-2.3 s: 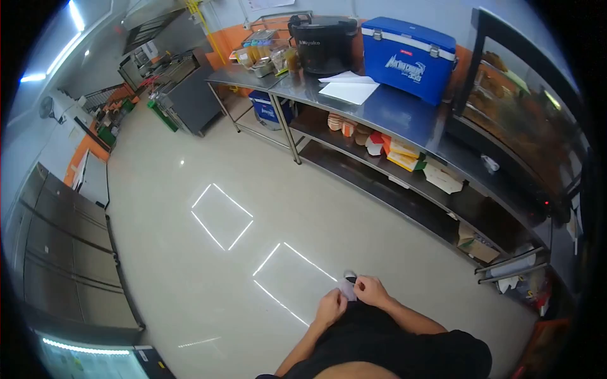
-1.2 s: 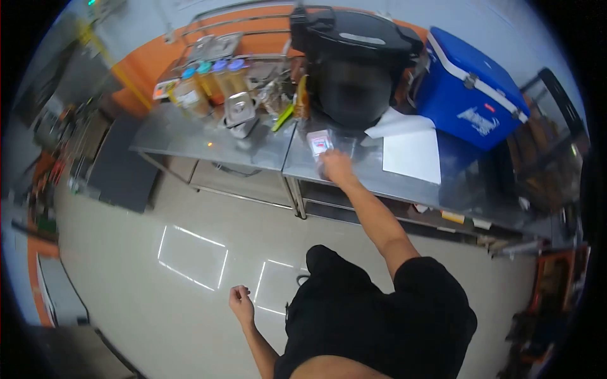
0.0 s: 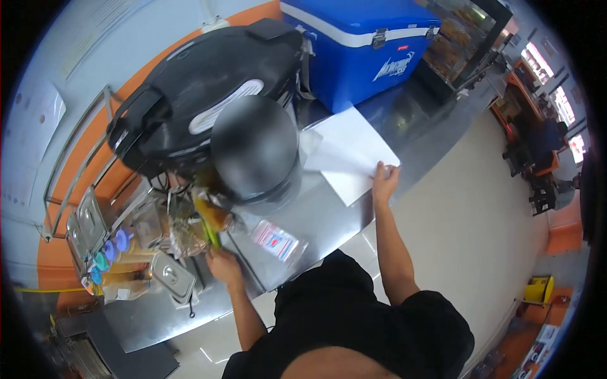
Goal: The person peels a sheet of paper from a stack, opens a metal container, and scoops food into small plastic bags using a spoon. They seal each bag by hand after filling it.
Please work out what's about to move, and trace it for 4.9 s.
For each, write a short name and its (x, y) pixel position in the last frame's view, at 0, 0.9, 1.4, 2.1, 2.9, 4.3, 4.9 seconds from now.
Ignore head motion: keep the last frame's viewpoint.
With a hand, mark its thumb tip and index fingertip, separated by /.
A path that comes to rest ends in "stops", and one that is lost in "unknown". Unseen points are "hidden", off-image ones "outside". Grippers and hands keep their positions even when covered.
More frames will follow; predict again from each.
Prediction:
lime green knife: (211, 234) (341, 166) (340, 168) (337, 165) (347, 151) (353, 161) (353, 161)
thin white paper sheet: (340, 158) (350, 153) (343, 142) (353, 144) (340, 144) (347, 155) (347, 155)
left hand: (221, 248)/(213, 245) (325, 186)/(324, 179) (326, 185)/(324, 181) (331, 188)/(324, 179) (342, 171)/(338, 168) (352, 269)/(351, 263) (163, 291)/(162, 290)
right hand: (383, 161)/(388, 164) (395, 147)/(397, 151) (374, 129)/(378, 126) (378, 138)/(385, 130) (378, 134)/(380, 133) (378, 133)/(378, 129) (190, 304)/(178, 303)

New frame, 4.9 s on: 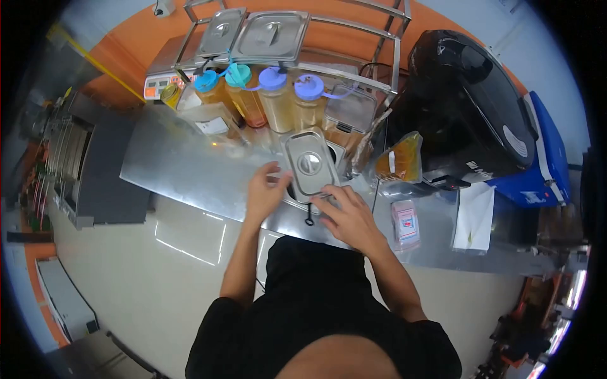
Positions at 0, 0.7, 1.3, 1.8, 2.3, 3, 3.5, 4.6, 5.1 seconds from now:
small steel lid: (310, 164) (247, 168) (241, 179) (240, 179) (240, 179) (256, 173) stops
black long-handled spoon: (309, 212) (321, 173) (310, 183) (308, 183) (313, 177) (314, 172) (314, 201) (311, 186) (310, 193)
left hand: (286, 170)/(278, 166) (235, 162)/(237, 157) (230, 171)/(232, 165) (234, 172)/(225, 163) (233, 172)/(226, 161) (265, 189)/(272, 173) (294, 215)/(295, 183) (297, 211)/(300, 193) (297, 212)/(299, 190)
right hand: (327, 213)/(319, 202) (323, 196)/(321, 184) (313, 204)/(308, 190) (312, 208)/(304, 195) (316, 202)/(310, 190) (317, 195)/(312, 182) (320, 208)/(320, 203) (315, 209)/(308, 198) (315, 206)/(313, 197)

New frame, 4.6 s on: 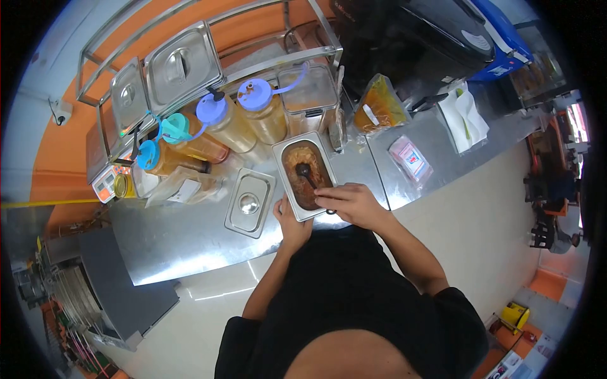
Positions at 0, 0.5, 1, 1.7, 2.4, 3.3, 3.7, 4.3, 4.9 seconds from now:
pack of small plastic bags with pink label: (411, 159) (411, 159) (411, 159) (411, 159) (409, 158) (404, 143) (395, 143) (397, 148) (397, 148)
black long-handled spoon: (313, 185) (318, 193) (311, 181) (322, 204) stops
small clear zip bag: hidden hidden hidden hidden hidden hidden hidden (419, 185) (364, 178)
bunch of spare clear zip bags: hidden hidden hidden hidden hidden hidden hidden (415, 183) (364, 164)
left hand: (312, 211)/(303, 194) (312, 212)/(300, 192) (312, 211)/(303, 193) (311, 211)/(299, 193) (325, 247)/(330, 241) (410, 161)/(413, 156) (402, 164)/(405, 159) (401, 183)/(404, 167) (360, 187)/(347, 176)
right hand: (332, 205)/(321, 200) (332, 204)/(326, 198) (332, 196)/(319, 191) (340, 210)/(329, 207) (425, 179)/(424, 171) (417, 168)/(417, 159) (407, 167)/(408, 162) (432, 173)/(428, 175) (374, 166)/(372, 152)

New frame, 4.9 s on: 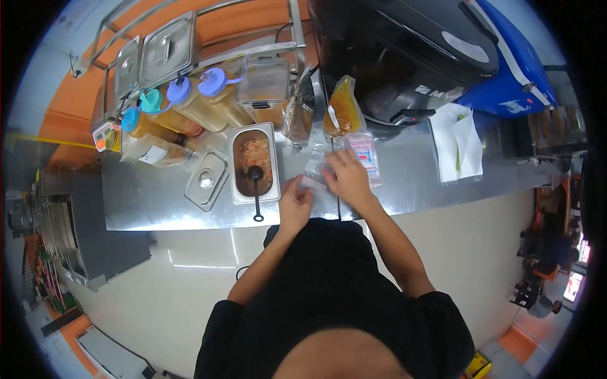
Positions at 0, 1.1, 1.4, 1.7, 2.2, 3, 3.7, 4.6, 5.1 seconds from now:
small clear zip bag: (314, 180) (318, 176) (322, 179) (327, 177) (310, 235) (187, 196) (198, 208) (200, 193) (198, 200)
left hand: (309, 188)/(301, 174) (316, 186)/(314, 179) (317, 187)/(315, 182) (329, 184)/(328, 178) (318, 257)/(315, 255) (186, 199)/(181, 194) (188, 201)/(195, 202) (198, 194)/(193, 191) (199, 210)/(194, 185)
right hand: (326, 169)/(327, 155) (328, 178)/(328, 174) (335, 174)/(335, 171) (335, 185)/(338, 182) (329, 256)/(334, 256) (194, 193)/(188, 189) (205, 200)/(202, 198) (205, 188)/(208, 187) (208, 192)/(217, 184)

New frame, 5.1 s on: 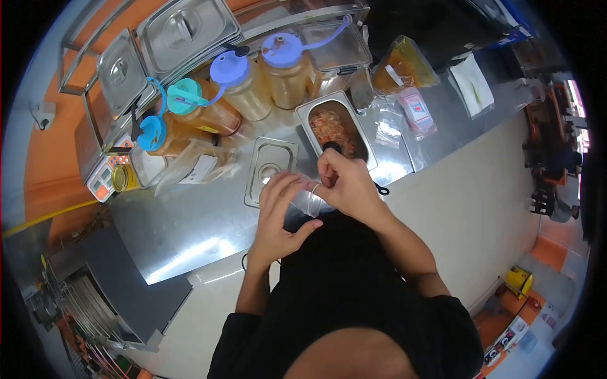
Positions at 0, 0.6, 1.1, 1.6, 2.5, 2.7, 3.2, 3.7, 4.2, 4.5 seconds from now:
black long-handled spoon: (356, 168) (347, 158) (346, 162) (352, 159) (372, 170) (374, 168) (369, 167) (353, 154) (366, 165) (368, 168)
small clear zip bag: (308, 199) (304, 202) (306, 185) (314, 181) (308, 170) (304, 168) (299, 162) (294, 164) (296, 164) (297, 161)
left hand: (314, 211)/(300, 182) (315, 213)/(310, 185) (316, 195)/(310, 170) (322, 190)/(317, 164) (312, 178)/(306, 154) (310, 176)/(305, 153) (308, 170)/(301, 145) (303, 173)/(296, 150) (303, 172)/(296, 149) (307, 170)/(299, 145)
right hand: (313, 185)/(325, 172) (363, 173)/(360, 159) (371, 178)/(366, 169) (375, 174)/(368, 167) (393, 176)/(387, 171) (391, 175)/(385, 170) (390, 171)/(384, 166) (368, 163)/(367, 161) (385, 168)/(382, 164) (388, 176)/(386, 172)

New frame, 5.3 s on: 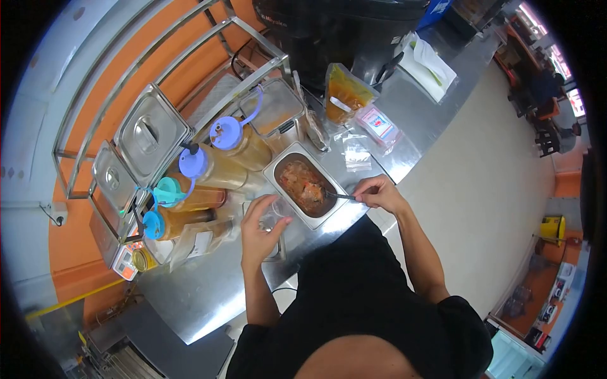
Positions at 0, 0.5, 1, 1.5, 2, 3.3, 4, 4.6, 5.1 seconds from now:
black long-handled spoon: (340, 196) (342, 197) (344, 198) (323, 209) (310, 224) (334, 190) (354, 185) (338, 209) (331, 207)
small clear zip bag: (278, 211) (279, 213) (292, 208) (299, 202) (294, 203) (266, 205) (296, 202) (292, 204) (270, 213)
left hand: (289, 217)/(276, 196) (292, 219)/(280, 196) (307, 217)/(295, 190) (311, 204)/(295, 184) (308, 200)/(286, 183) (272, 204)/(249, 196) (308, 208)/(288, 187) (301, 204)/(280, 185) (271, 217)/(251, 197)
right hand: (357, 199)/(355, 197) (360, 198)/(358, 195) (367, 191)/(362, 187) (353, 229)/(341, 223) (336, 251)/(323, 247) (350, 186)/(348, 184) (397, 173)/(394, 168) (376, 217)/(373, 217) (339, 214)/(341, 203)

